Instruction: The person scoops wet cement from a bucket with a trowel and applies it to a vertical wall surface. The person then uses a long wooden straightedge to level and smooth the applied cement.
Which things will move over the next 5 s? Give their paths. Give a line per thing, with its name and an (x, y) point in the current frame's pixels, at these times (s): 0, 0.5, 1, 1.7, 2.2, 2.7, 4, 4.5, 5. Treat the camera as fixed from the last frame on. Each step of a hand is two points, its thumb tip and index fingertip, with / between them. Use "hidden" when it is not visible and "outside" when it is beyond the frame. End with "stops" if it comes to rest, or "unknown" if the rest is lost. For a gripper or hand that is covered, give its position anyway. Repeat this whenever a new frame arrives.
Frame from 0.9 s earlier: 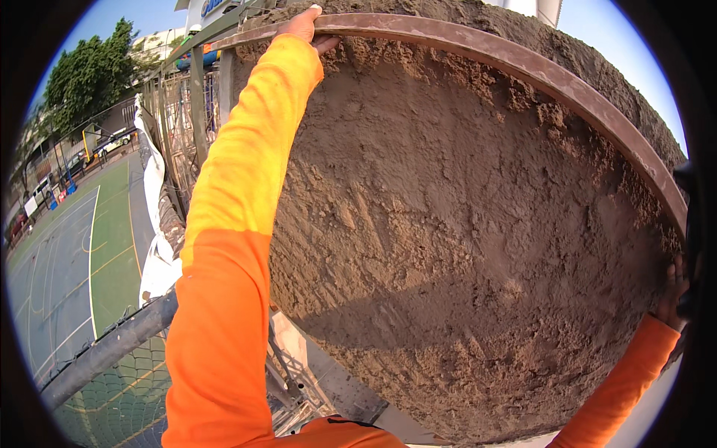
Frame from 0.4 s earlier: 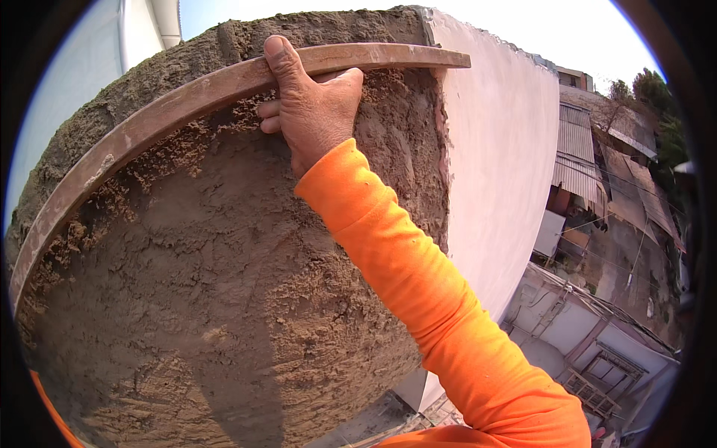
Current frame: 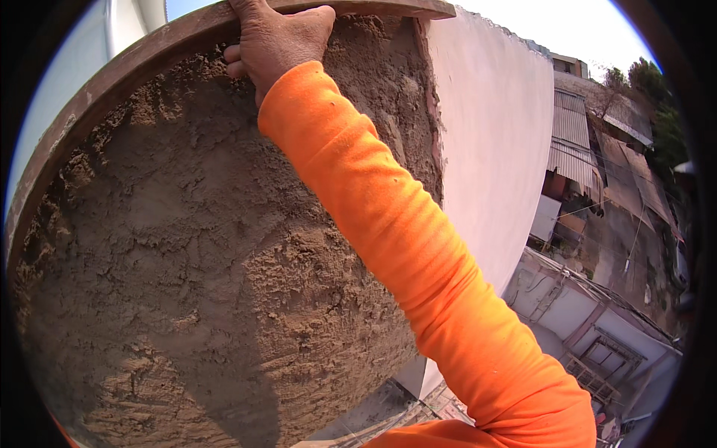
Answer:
long wooden straightedge: (101, 92) (153, 195) (284, 336) (383, 425) (520, 355) (506, 367) (466, 384) (453, 380) (454, 382)
left hand: (61, 364)/(59, 360) (72, 381)/(66, 374) (125, 439)/(116, 432) outside/(206, 447) (438, 347)/(448, 332) (486, 357)/(471, 334) (439, 368)/(434, 368) (429, 368)/(422, 365) (429, 363)/(421, 362)
right hand: outside/(282, 5) (280, 94)/(318, 111) (355, 286)/(372, 277) (461, 373)/(461, 376) (423, 349)/(438, 293) (461, 381)/(468, 365) (459, 428)/(459, 422) (464, 438)/(464, 431) (469, 442)/(470, 437)

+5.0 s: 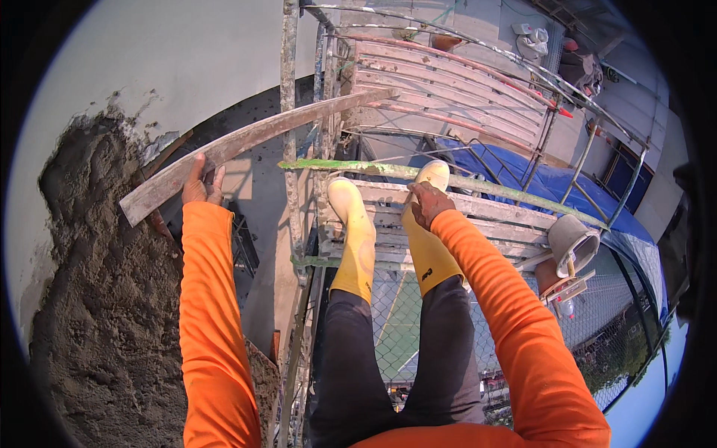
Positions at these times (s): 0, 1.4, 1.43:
long wooden straightedge: (286, 121) (430, 211) (430, 211)
left hand: (201, 155)/(197, 155) (362, 301)/(338, 253) (355, 303)/(332, 255)
right hand: (418, 206)/(413, 188) (485, 323)/(490, 310) (482, 328)/(487, 315)

